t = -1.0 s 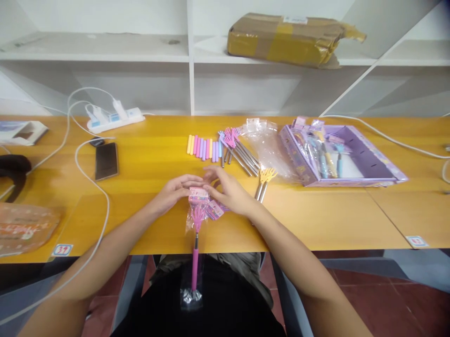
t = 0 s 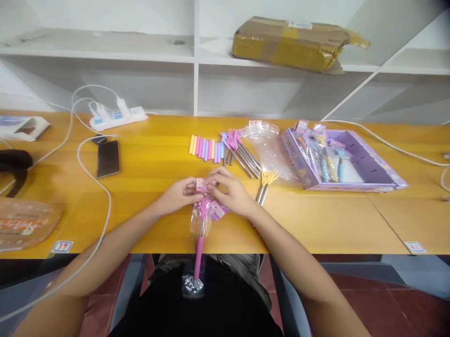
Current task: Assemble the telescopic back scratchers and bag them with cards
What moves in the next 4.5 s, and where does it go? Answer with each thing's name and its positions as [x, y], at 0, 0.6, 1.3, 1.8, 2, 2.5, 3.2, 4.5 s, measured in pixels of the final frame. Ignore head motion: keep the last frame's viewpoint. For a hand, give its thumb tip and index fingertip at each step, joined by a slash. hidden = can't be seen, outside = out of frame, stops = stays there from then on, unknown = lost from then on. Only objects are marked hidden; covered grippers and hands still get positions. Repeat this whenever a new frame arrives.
pink back scratcher in clear bag with card: [200, 239] [199, 243] [200, 241] [201, 239] [203, 238] [195, 189] [331, 148] [326, 157]
telescopic metal rod with yellow claw: [261, 190] [261, 190] [261, 190] [261, 190] [261, 190] [261, 190] [261, 190] [280, 199]
left hand: [204, 198]/[205, 187] [201, 189]/[200, 192] [199, 189]/[202, 187] [200, 187]/[202, 184] [202, 194]/[204, 184] [185, 170]/[180, 163] [190, 178]/[189, 172] [189, 145]/[186, 147]
right hand: [209, 187]/[204, 187] [201, 191]/[200, 183] [209, 189]/[201, 181] [210, 190]/[202, 182] [209, 188]/[203, 180] [200, 204]/[201, 200] [333, 154]/[327, 155] [263, 171]/[265, 171]

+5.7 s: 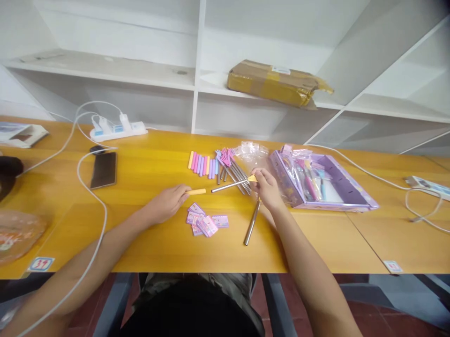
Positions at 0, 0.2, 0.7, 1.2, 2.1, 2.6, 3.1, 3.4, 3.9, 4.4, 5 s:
telescopic metal rod with yellow claw: [235, 183] [229, 185] [226, 181] [227, 181] [223, 180] [223, 180] [218, 185] [214, 185] [210, 186] [207, 188] [212, 189]
left hand: [188, 195]/[191, 195] [189, 196]/[192, 197] [186, 191]/[188, 190] [185, 191]/[189, 190] [184, 190]/[189, 189] [185, 191]/[190, 189] [187, 193]/[193, 191] [189, 197]/[191, 186] [188, 198]/[193, 187] stops
right hand: [254, 170]/[252, 175] [252, 171]/[249, 176] [252, 174]/[253, 177] [249, 179]/[252, 177] [247, 184]/[252, 179] [245, 185]/[251, 179] [234, 192]/[240, 184] [231, 195]/[238, 187] [225, 201]/[231, 192] [221, 203]/[230, 195] [221, 203]/[229, 196]

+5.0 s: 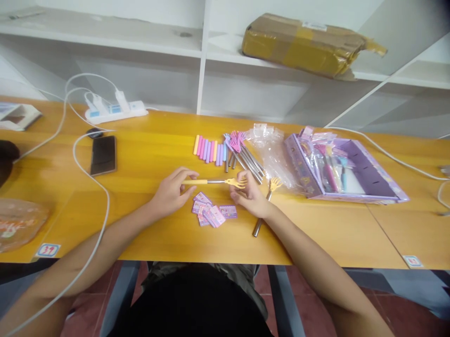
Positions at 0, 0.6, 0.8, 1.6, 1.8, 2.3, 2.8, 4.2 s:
yellow handle sleeve: [195, 182] [188, 206] [167, 200] [143, 207] [136, 209] [184, 226] [199, 229] [144, 218]
telescopic metal rod with yellow claw: [226, 182] [214, 208] [218, 205] [236, 220] [249, 225] [248, 223] [228, 230] [243, 224]
left hand: [193, 186]/[197, 178] [191, 205]/[189, 206] [164, 201]/[165, 205] unknown
right hand: [230, 192]/[238, 185] [230, 210]/[224, 210] [264, 212]/[251, 210] [362, 245]/[347, 235] [364, 245]/[351, 230] [305, 231]/[298, 218] [252, 233]/[244, 229] [342, 227]/[332, 230]

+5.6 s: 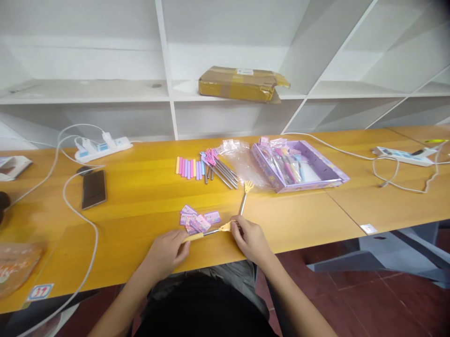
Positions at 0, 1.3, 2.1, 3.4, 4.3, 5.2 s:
yellow handle sleeve: [193, 237] [138, 229] [153, 237] [175, 187] [175, 184] [192, 198]
telescopic metal rod with yellow claw: [217, 230] [228, 218] [227, 223] [188, 168] [182, 163] [204, 178]
clear plastic bag: hidden hidden hidden [244, 160] [249, 154] [180, 193]
left hand: [186, 240]/[185, 245] [131, 232]/[132, 232] [145, 242]/[146, 237] [178, 187]/[176, 194] [179, 191]/[182, 188] [198, 209]/[195, 214]

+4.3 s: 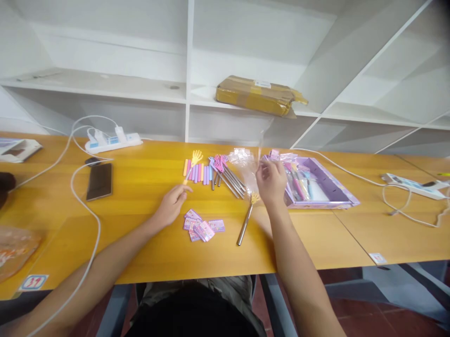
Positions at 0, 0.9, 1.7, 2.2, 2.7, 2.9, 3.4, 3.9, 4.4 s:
yellow handle sleeve: [184, 185] [201, 202] hidden hidden hidden hidden hidden [197, 198] [196, 199]
telescopic metal rod with yellow claw: [193, 165] [215, 183] [199, 192] [201, 192] [201, 192] [200, 192] [196, 198] [170, 186] [163, 184]
clear plastic bag: [262, 164] [188, 196] [140, 174] [140, 175] [142, 174] [144, 173] [149, 171] [144, 175] [151, 181]
left hand: [187, 193]/[190, 190] [206, 215]/[202, 219] [160, 174]/[160, 181] [175, 181]/[172, 181] [177, 183]/[173, 183] [180, 185]/[177, 184] [188, 195]/[187, 190] [183, 189]/[184, 190] [185, 191]/[187, 191]
right hand: [260, 169]/[257, 163] [204, 199]/[199, 196] [207, 197]/[212, 206] [209, 196]/[212, 203] [209, 196]/[212, 202] [208, 197]/[211, 204] [203, 203]/[211, 212] [205, 201]/[208, 210] [204, 204]/[206, 208]

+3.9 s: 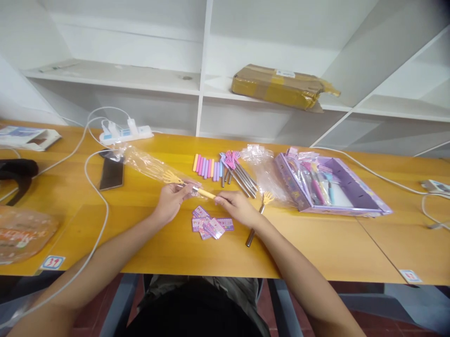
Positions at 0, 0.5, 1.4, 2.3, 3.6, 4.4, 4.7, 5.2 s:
yellow handle sleeve: [206, 194] [205, 195] [190, 188] [205, 205] [200, 272] [200, 285] [200, 287] [197, 300]
telescopic metal rod with yellow claw: [179, 181] [172, 177] [171, 165] [177, 178] [207, 227] [199, 238] [200, 239] [202, 255]
clear plastic bag: [154, 168] [160, 174] [176, 172] [179, 180] [203, 249] [200, 260] [200, 261] [201, 270]
pink printed card: [214, 228] [214, 228] [214, 228] [214, 228] hidden [214, 225] [216, 216] [215, 198]
left hand: [193, 184]/[193, 185] [194, 186]/[196, 186] [203, 197]/[203, 195] [211, 214]/[211, 211] [206, 202]/[207, 193] [201, 195]/[197, 204] [201, 195]/[197, 205] [207, 204]/[204, 215]
right hand: [214, 198]/[217, 207] [214, 201]/[215, 205] [213, 211]/[211, 209] [210, 204]/[214, 204] [206, 236]/[205, 238] [215, 231]/[214, 218] [216, 215]/[216, 209] [218, 197]/[218, 197]

